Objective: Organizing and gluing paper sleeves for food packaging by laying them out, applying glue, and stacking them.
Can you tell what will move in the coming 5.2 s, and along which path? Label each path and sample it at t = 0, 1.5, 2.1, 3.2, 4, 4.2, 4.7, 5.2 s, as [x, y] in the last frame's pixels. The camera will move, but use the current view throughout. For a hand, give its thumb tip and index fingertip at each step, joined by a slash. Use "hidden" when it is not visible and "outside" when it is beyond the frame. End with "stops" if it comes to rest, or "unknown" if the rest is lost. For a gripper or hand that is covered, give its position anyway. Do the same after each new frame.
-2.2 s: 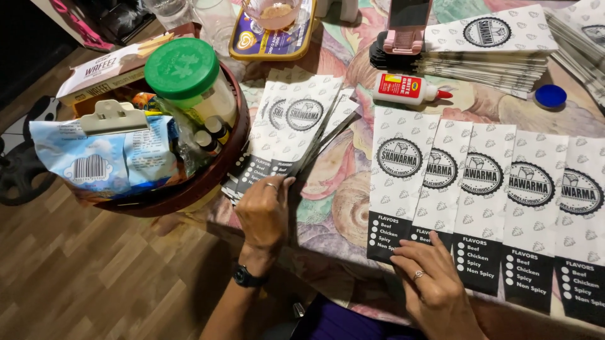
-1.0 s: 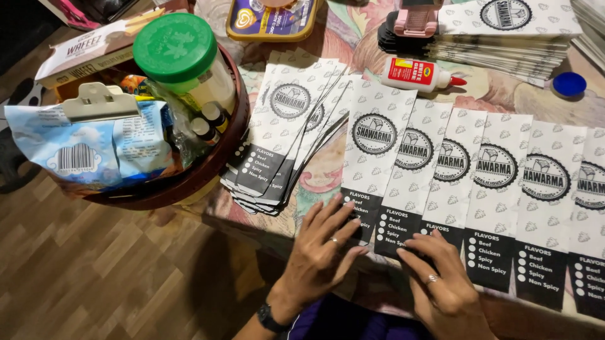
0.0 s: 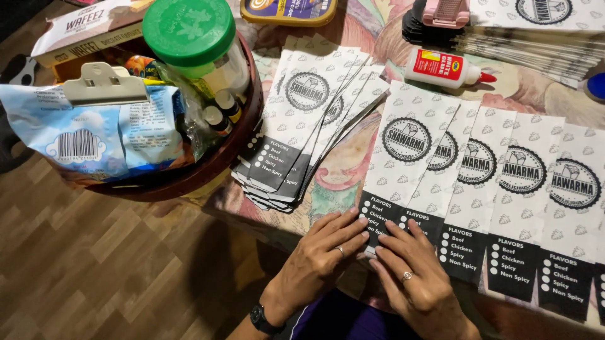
black and white shawarma paper sleeve: [297, 116] [297, 116] [297, 116] [304, 112] [296, 116] [301, 116] [301, 116] [324, 116]
left hand: [361, 252]/[369, 235] [344, 248]/[370, 232] [357, 250]/[385, 226] [318, 157]/[293, 130] [292, 145]/[291, 155] [284, 140]/[288, 151] [302, 150]/[294, 164] [319, 156]/[322, 172]
right hand: [372, 263]/[378, 253] [388, 252]/[381, 250] [419, 274]/[419, 250] [363, 210]/[365, 168] [364, 159]/[365, 118] [376, 164]/[373, 128] [377, 170]/[371, 140] [394, 174]/[390, 140]

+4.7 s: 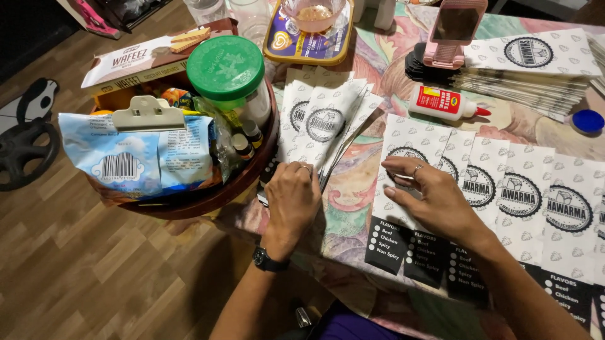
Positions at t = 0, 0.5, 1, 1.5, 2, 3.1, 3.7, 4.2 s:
white glue bottle with red nozzle: [446, 104] [446, 104] [446, 104] [446, 104] [446, 104] [446, 104] [446, 104] [436, 92]
black and white shawarma paper sleeve: [316, 143] [340, 144] [363, 166] [358, 179] [362, 181] [374, 175] [379, 166] [379, 166]
left hand: [316, 173]/[309, 186] [335, 180]/[337, 194] [324, 215]/[349, 187] [348, 239]/[348, 212] [332, 262]/[341, 251] [314, 250]/[327, 234] [325, 260]/[325, 272] [491, 295]/[482, 301]
right hand: [387, 193]/[382, 166] [404, 197]/[400, 166] [416, 216]/[413, 183] [360, 267]/[357, 243] [349, 269]/[352, 260] [379, 258]/[366, 246] [498, 118]/[493, 113] [450, 102]/[446, 92]

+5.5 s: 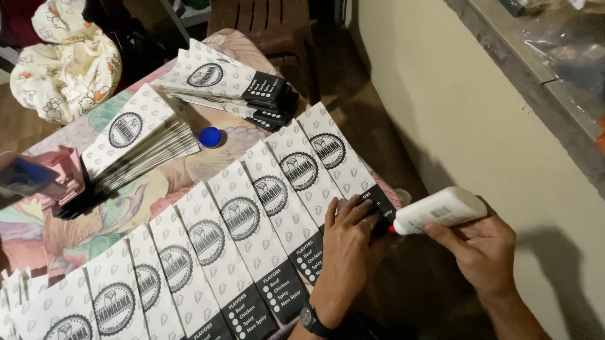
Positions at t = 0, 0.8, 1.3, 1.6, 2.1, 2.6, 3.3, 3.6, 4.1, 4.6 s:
white glue bottle with red nozzle: [440, 212] [468, 209] [433, 224] [456, 214] [480, 210] [418, 232] [431, 234] [399, 243] [401, 242] [454, 222]
left hand: [394, 238]/[381, 215] [394, 236]/[382, 220] [377, 232]/[379, 218] [401, 237]/[380, 223] [380, 239]/[375, 217] [373, 266]/[350, 245] [373, 266]/[352, 245] [372, 269]/[351, 242] [368, 269]/[352, 244] [360, 274]/[353, 244]
right hand: [432, 227]/[446, 201] [459, 220]/[479, 204] [426, 235]/[440, 219] [446, 226]/[467, 206] [476, 219]/[492, 204] [412, 245]/[425, 227] [425, 246]/[443, 234] [394, 258]/[410, 246] [396, 253]/[403, 247] [450, 232]/[464, 221]

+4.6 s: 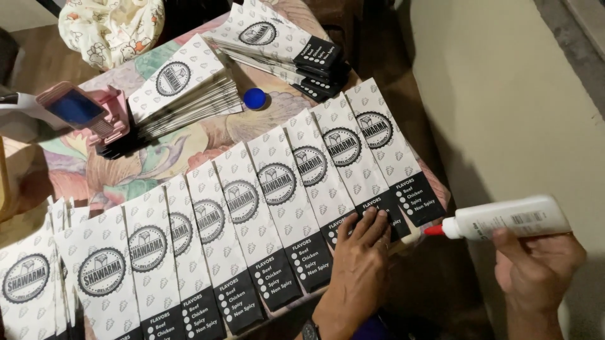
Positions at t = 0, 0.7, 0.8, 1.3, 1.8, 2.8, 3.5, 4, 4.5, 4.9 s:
white glue bottle with red nozzle: [503, 219] [427, 234] [418, 237] [428, 235] [398, 247] [368, 258] [377, 257] [401, 243] [362, 253] [315, 274]
left hand: [392, 255]/[390, 224] [379, 267]/[356, 245] [370, 269]/[357, 244] [367, 267]/[355, 242] [371, 275]/[357, 244] [326, 294]/[315, 266] [310, 278]/[314, 263] [309, 285]/[317, 259] [284, 293]/[278, 278] [284, 319]/[274, 281]
right hand: [497, 229]/[514, 220] [421, 247]/[430, 225] [409, 251]/[421, 229] [422, 247]/[438, 227] [391, 261]/[408, 231] [360, 275]/[371, 254] [371, 272]/[387, 244] [397, 256]/[410, 231] [360, 268]/[376, 224] [309, 293]/[322, 268]

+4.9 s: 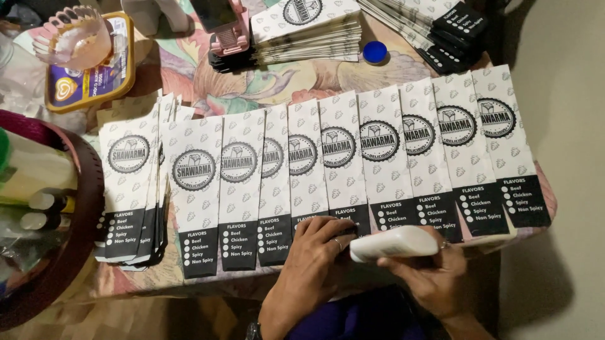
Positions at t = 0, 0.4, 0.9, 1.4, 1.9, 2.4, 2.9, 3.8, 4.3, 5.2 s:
white glue bottle with red nozzle: [393, 245] [442, 241] [394, 244] [454, 241] [376, 248] [366, 247] [355, 252] [336, 249] [318, 247] [359, 239]
left hand: [358, 275]/[358, 236] [354, 253]/[357, 237] [350, 248]/[356, 238] [333, 249]/[357, 232] [313, 278]/[316, 243] [306, 276]/[311, 246] [298, 268]/[311, 245] [267, 272]/[268, 247] [268, 272]/[268, 245] [250, 265]/[257, 240]
right hand: [383, 260]/[402, 241] [431, 254]/[459, 231] [384, 257]/[407, 243] [448, 252]/[492, 212] [367, 262]/[387, 242] [357, 264]/[376, 242] [345, 270]/[364, 248] [326, 269]/[346, 247] [310, 266]/[330, 242] [350, 253]/[379, 222]

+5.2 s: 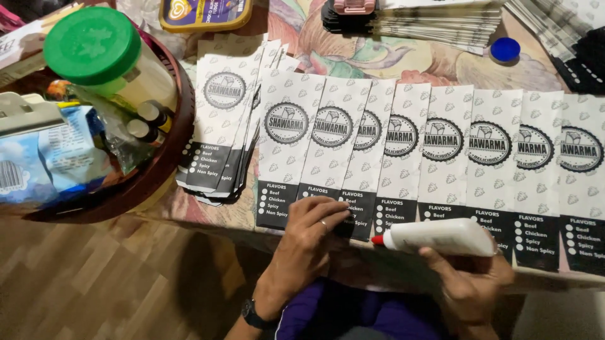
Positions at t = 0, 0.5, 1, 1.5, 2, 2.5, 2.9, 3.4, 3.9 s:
white glue bottle with red nozzle: [436, 237] [366, 225] [377, 224] [346, 224] [381, 230] [308, 215] [344, 216] [307, 214] [423, 159]
left hand: [325, 232]/[345, 209] [306, 238]/[312, 214] [308, 233]/[311, 212] [294, 232]/[308, 211] [272, 217]/[271, 209] [257, 239]/[267, 210] [270, 225]/[271, 210] [251, 224]/[269, 205] [249, 213]/[261, 194]
right hand: [425, 249]/[462, 226] [355, 239]/[375, 223] [367, 239]/[393, 219] [338, 240]/[360, 225] [374, 244]/[412, 217] [325, 226]/[335, 207] [340, 231]/[363, 210] [304, 231]/[324, 215] [436, 167]/[435, 156]

